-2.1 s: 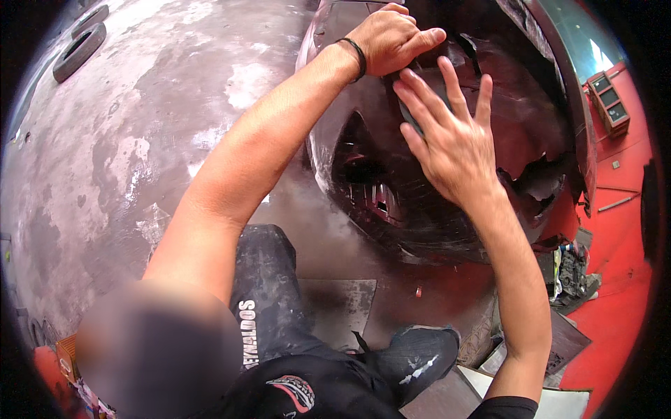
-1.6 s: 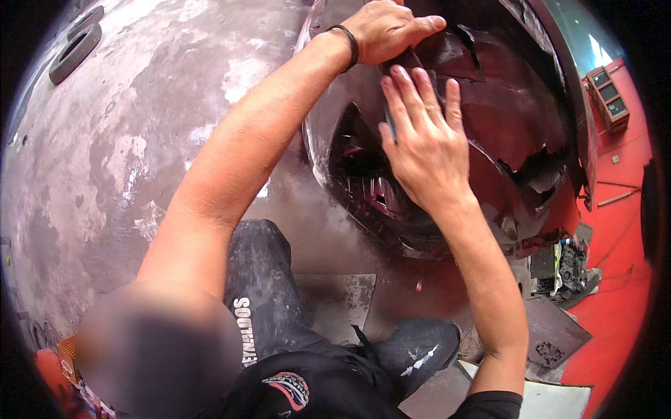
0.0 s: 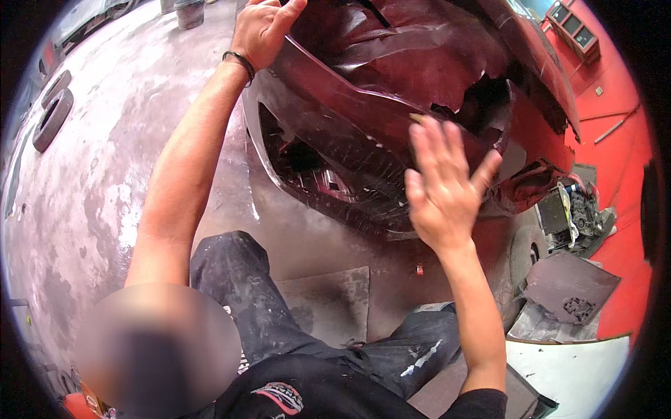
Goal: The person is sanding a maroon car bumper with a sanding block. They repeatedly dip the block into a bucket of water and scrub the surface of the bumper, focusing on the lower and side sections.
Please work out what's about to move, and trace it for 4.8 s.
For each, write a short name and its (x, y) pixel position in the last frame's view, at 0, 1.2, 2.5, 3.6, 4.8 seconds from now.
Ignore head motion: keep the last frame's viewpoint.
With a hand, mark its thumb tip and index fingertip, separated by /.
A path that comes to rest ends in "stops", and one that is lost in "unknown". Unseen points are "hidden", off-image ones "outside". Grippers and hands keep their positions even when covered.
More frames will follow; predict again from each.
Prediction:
sanding block wrapped in grey and yellow sandpaper: (432, 145) (361, 107) (344, 127) (332, 89) (423, 170)
left hand: (297, 2)/(285, 30) (308, 5)/(303, 19) outside/(324, 20) outside/(325, 22) outside/(289, 7)
right hand: (409, 171)/(415, 125) (358, 141)/(341, 96) (342, 151)/(314, 116) (331, 118)/(313, 75) (392, 185)/(428, 151)

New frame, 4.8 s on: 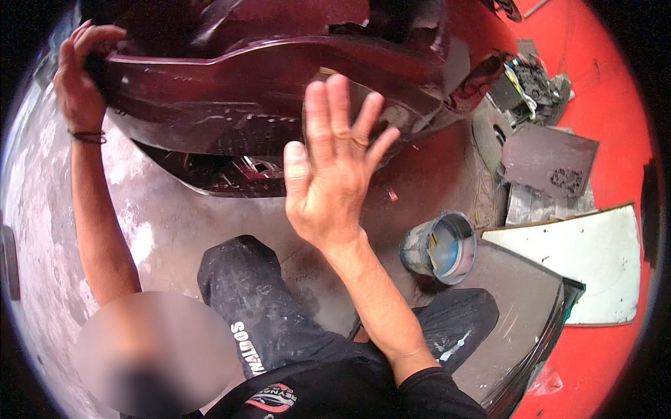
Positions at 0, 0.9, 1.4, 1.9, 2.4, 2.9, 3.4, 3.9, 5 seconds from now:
sanding block wrapped in grey and yellow sandpaper: (335, 113) (435, 252) (445, 244) (367, 235) (365, 177) (326, 94) (316, 84) (306, 91) (386, 113)
left hand: (67, 48)/(114, 29) (81, 52)/(107, 38) (215, 181)/(176, 159) (366, 235)/(375, 223) (382, 203)/(390, 161) (320, 128)/(372, 73) (305, 127)/(361, 76) (294, 132)/(345, 81) (389, 115)/(422, 87)
right hand: (308, 146)/(331, 90) (440, 240)/(442, 244) (448, 241)/(451, 242) (376, 223)/(367, 231) (378, 209)/(367, 214) (371, 234)/(365, 222) (389, 203)/(392, 179) (375, 164)/(406, 110) (393, 212)/(399, 175)

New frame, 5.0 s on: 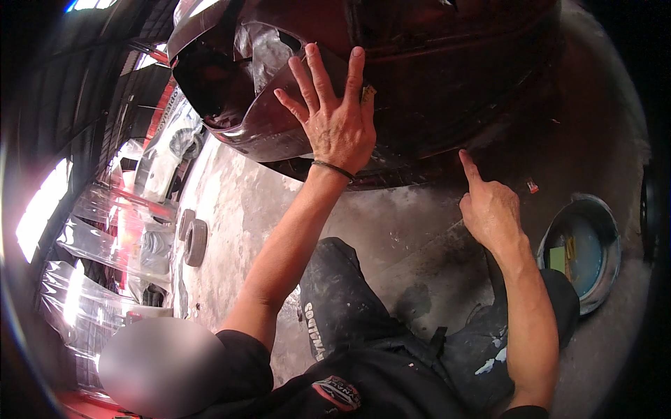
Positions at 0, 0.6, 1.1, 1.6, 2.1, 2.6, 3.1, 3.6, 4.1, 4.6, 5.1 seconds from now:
sanding block wrapped in grey and yellow sandpaper: (344, 96) (330, 84) (370, 100) (398, 217) (422, 214) (454, 227) (573, 253) (502, 149) (324, 128) (305, 118) (292, 102)
left hand: (364, 94)/(359, 54) (357, 107)/(345, 62) (384, 127)/(408, 93) (377, 201)/(395, 189) (408, 214)/(427, 218) (444, 224)/(452, 215) (295, 147)/(281, 129) (240, 105)/(246, 110) (230, 111)/(237, 111) (225, 111)/(237, 114) (218, 115)/(233, 118)
right hand: (470, 197)/(468, 150) (482, 198)/(480, 156) (481, 209)/(477, 175) (419, 232)/(405, 189) (420, 212)/(438, 204) (444, 229)/(444, 202) (579, 260)/(575, 251) (518, 164)/(492, 140) (331, 133)/(303, 121) (309, 127)/(285, 117) (304, 115)/(278, 108)

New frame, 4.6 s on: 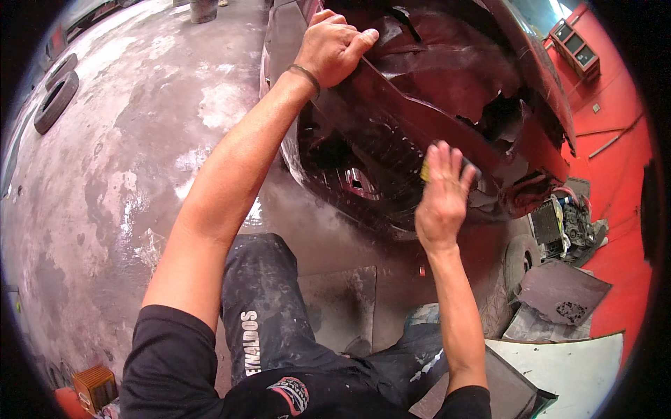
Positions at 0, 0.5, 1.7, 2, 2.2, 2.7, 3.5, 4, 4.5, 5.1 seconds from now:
sanding block wrapped in grey and yellow sandpaper: (447, 170) (452, 148) (439, 185) (484, 216) (471, 213) (469, 259) (464, 300) (446, 318) (400, 246) (261, 84)
left hand: (372, 39)/(360, 49) (372, 35)/(356, 47) (451, 91)/(428, 79) (457, 105)/(424, 97) (453, 102)/(419, 96) (443, 91)/(410, 85) (450, 108)/(439, 95) (387, 292)/(389, 268) (397, 248)/(406, 234) (265, 82)/(265, 73)
right hand: (433, 171)/(427, 140) (440, 161)/(433, 129) (433, 198)/(441, 169) (473, 214)/(492, 201) (462, 214)/(480, 200) (483, 218)/(501, 219) (477, 290)/(476, 281) (452, 323)/(453, 321) (405, 239)/(394, 219) (436, 98)/(434, 83)

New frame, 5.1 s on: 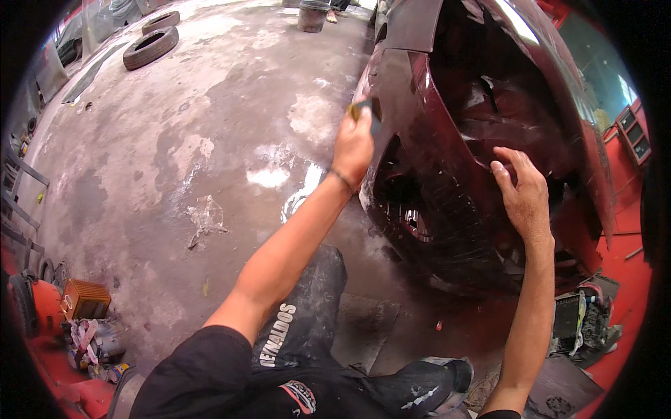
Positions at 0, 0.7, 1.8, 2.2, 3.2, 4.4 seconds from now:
sanding block wrapped in grey and yellow sandpaper: (365, 113) (427, 95) (420, 81) (431, 106) (395, 72) (402, 106)
left hand: (370, 113)/(370, 104) (447, 97)/(425, 67) (441, 89)/(420, 62) (450, 117)/(431, 83) (410, 75)/(399, 59) (419, 109)/(399, 89)
right hand: (495, 166)/(497, 153) (510, 171)/(508, 184) (512, 171)/(508, 190) (513, 174)/(510, 192) (517, 173)/(513, 185) (509, 167)/(502, 184)

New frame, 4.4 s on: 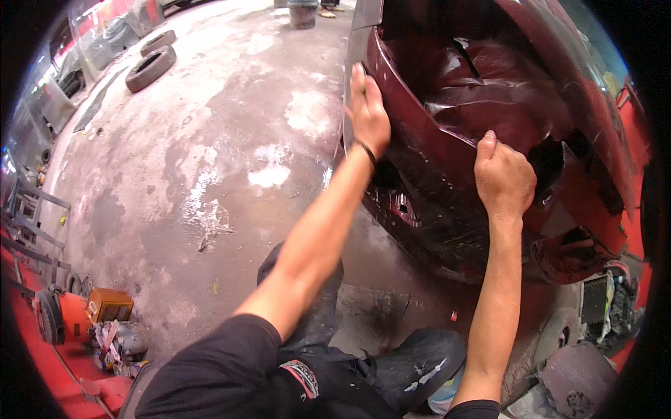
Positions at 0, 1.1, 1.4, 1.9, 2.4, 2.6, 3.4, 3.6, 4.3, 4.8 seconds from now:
sanding block wrapped in grey and yellow sandpaper: (362, 88) (387, 93) (376, 55) (361, 45) (360, 47) (370, 94) (367, 93) (366, 77) (361, 76) (360, 76)
left hand: (377, 87)/(359, 71) (412, 101)/(385, 72) (393, 57)/(377, 35) (376, 46)/(365, 33) (373, 46)/(362, 37) (384, 94)/(370, 70) (385, 106)/(371, 78) (378, 83)/(365, 62) (372, 81)/(364, 62) (369, 84)/(362, 64)
right hand: (492, 134)/(491, 156) (489, 137)/(490, 155) (491, 140)/(494, 157) (499, 148)/(501, 166) (501, 150)/(501, 166) (507, 155)/(507, 170) (484, 137)/(485, 154) stops

